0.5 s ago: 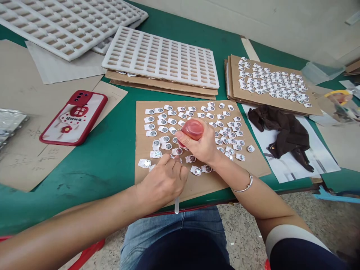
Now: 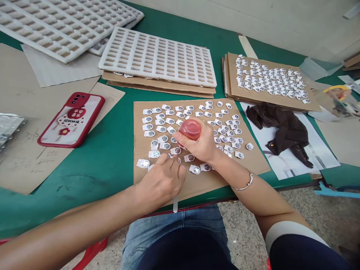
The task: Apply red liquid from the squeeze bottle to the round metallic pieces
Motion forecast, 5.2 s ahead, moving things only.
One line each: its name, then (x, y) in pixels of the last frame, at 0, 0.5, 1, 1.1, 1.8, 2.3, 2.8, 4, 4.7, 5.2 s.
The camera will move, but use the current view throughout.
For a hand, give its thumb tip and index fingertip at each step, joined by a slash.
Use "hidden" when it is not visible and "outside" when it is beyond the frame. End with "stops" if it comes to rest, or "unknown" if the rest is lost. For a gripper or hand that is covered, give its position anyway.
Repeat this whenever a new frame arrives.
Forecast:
red squeeze bottle: (190, 131) (207, 119) (212, 157) (211, 155) (206, 155) (206, 155) (206, 157) (205, 159) stops
metal tweezers: (177, 187) (166, 176) (158, 162) (158, 162) (159, 164) (159, 164) (158, 163) (157, 158) (155, 154) (154, 150)
left hand: (178, 170)/(177, 176) (173, 163)/(175, 167) (170, 157)/(172, 162) (172, 157)/(173, 161) (173, 158)/(173, 161) (174, 158)/(172, 162) (173, 158)/(173, 162) (170, 156)/(173, 159) (170, 153)/(171, 157) (170, 152)/(170, 155)
right hand: (173, 136)/(183, 130) (187, 120)/(194, 110) (203, 157)/(208, 146) (202, 156)/(207, 146) (195, 155)/(201, 146) (195, 156)/(201, 146) (196, 157)/(201, 149) (196, 158)/(200, 150) (194, 159)/(199, 151) (193, 159)/(197, 151)

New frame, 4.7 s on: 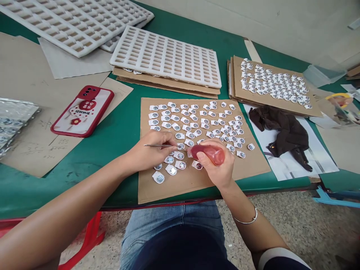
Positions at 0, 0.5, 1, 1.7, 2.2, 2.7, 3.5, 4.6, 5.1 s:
red squeeze bottle: (208, 153) (206, 153) (207, 153) (241, 137) (270, 103) (273, 121) hidden (296, 106) (286, 106)
metal tweezers: (160, 146) (159, 143) (159, 142) (137, 123) (112, 102) (114, 103) (123, 127) (172, 146) (170, 152)
cardboard sheet with round metallic pieces: (197, 143) (197, 143) (197, 143) (197, 143) (199, 142) (195, 141) (205, 153) stops
left hand: (175, 147)/(176, 151) (175, 146)/(175, 149) (175, 146)/(174, 148) (164, 126)/(161, 127) (137, 99)/(130, 99) (142, 111)/(139, 110) (157, 127)/(150, 125) (188, 148)/(185, 148) (187, 152)/(186, 152)
right hand: (198, 153)/(203, 145) (197, 153)/(201, 145) (197, 154)/(202, 145) (246, 131)/(236, 128) (294, 91)/(270, 103) (289, 109)/(273, 116) unknown

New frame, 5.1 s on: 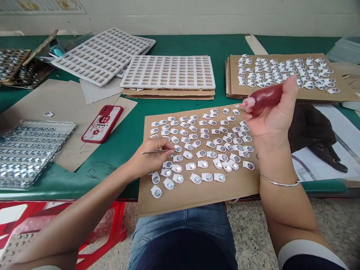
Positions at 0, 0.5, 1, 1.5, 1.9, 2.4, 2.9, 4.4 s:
red squeeze bottle: (267, 97) (261, 98) (208, 101) (181, 124) (181, 129) (180, 129) (180, 128) (184, 126)
metal tweezers: (157, 151) (164, 147) (164, 165) (169, 180) stops
left hand: (173, 152)/(174, 151) (174, 148)/(173, 152) (173, 156)/(173, 160) (173, 163)/(173, 167) stops
right hand: (298, 76)/(262, 96) (287, 79)/(257, 97) (204, 93)/(202, 100) (171, 121)/(178, 124) (169, 131)/(175, 128) (169, 132)/(175, 128) (169, 130)/(176, 128) (172, 128)/(181, 126)

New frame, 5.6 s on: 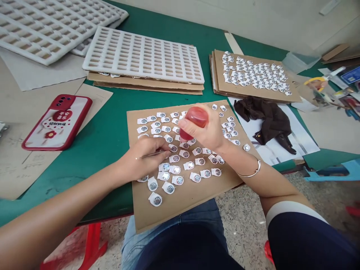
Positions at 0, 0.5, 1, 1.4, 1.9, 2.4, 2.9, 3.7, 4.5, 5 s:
red squeeze bottle: (195, 121) (196, 135) (195, 136) (195, 136) (194, 137) (193, 138) (193, 139) (192, 139) (191, 139) (209, 92)
metal tweezers: (153, 154) (148, 147) (148, 147) (148, 147) (148, 147) (148, 147) (149, 147) (149, 147) (149, 147) (142, 141)
left hand: (169, 152)/(169, 154) (167, 150)/(167, 152) (167, 150)/(167, 152) (167, 150)/(167, 152) (167, 150)/(166, 152) (167, 150)/(167, 153) (167, 151)/(166, 153) (167, 151)/(166, 153) (168, 151)/(167, 153) (162, 140)/(161, 141)
right hand: (176, 126)/(185, 123) (184, 139)/(188, 133) (183, 139)/(187, 133) (183, 140)/(187, 135) (182, 141)/(186, 136) (181, 142)/(184, 137) (181, 142)/(185, 136) (180, 143)/(184, 137) (180, 141)/(184, 135) (216, 73)/(210, 85)

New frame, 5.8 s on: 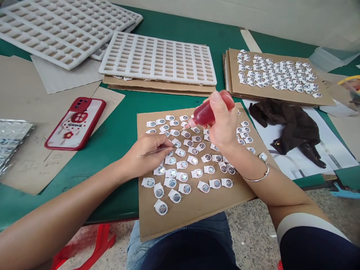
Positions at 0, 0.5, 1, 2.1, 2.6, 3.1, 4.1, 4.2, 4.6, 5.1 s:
red squeeze bottle: (212, 110) (202, 113) (189, 124) (188, 125) (190, 123) (189, 123) (193, 123) (192, 123) (193, 125) (192, 128)
metal tweezers: (155, 151) (159, 156) (167, 174) (168, 175) (168, 176) (168, 176) (165, 172) (164, 170) (159, 163) (154, 153)
left hand: (171, 149)/(172, 149) (172, 151)/(173, 154) (173, 162)/(174, 164) (175, 161)/(174, 166) (175, 161)/(174, 166) (175, 161)/(174, 166) (172, 160)/(174, 164) (172, 160)/(174, 163) (172, 155)/(174, 157) (171, 149)/(172, 150)
right hand: (215, 98)/(203, 100) (196, 104)/(197, 110) (174, 127)/(183, 122) (174, 125)/(183, 123) (175, 124)/(182, 121) (175, 124)/(183, 121) (178, 123)/(187, 121) (178, 124)/(187, 121) (177, 127)/(186, 123) (177, 131)/(186, 126)

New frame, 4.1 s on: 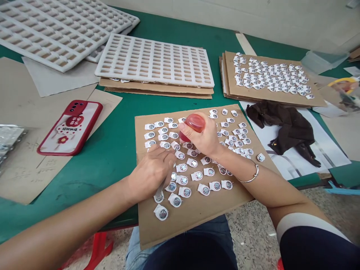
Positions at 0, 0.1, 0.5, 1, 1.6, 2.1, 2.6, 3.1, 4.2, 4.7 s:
red squeeze bottle: (192, 126) (192, 126) (193, 128) (191, 131) (202, 136) (200, 137) (199, 138) (199, 139) (202, 139) (198, 140)
metal tweezers: (165, 176) (164, 174) (158, 167) (154, 156) (152, 149) stops
left hand: (172, 164)/(174, 167) (172, 163)/(174, 166) (172, 158)/(174, 160) (170, 152)/(172, 153) stops
right hand: (178, 126)/(186, 124) (178, 127)/(186, 124) (177, 130)/(186, 126) (177, 134)/(186, 129) (189, 141)/(194, 133) (187, 140)/(192, 133) (187, 141)/(191, 134) (186, 142)/(192, 135) (189, 141)/(193, 135) (186, 144)/(190, 137)

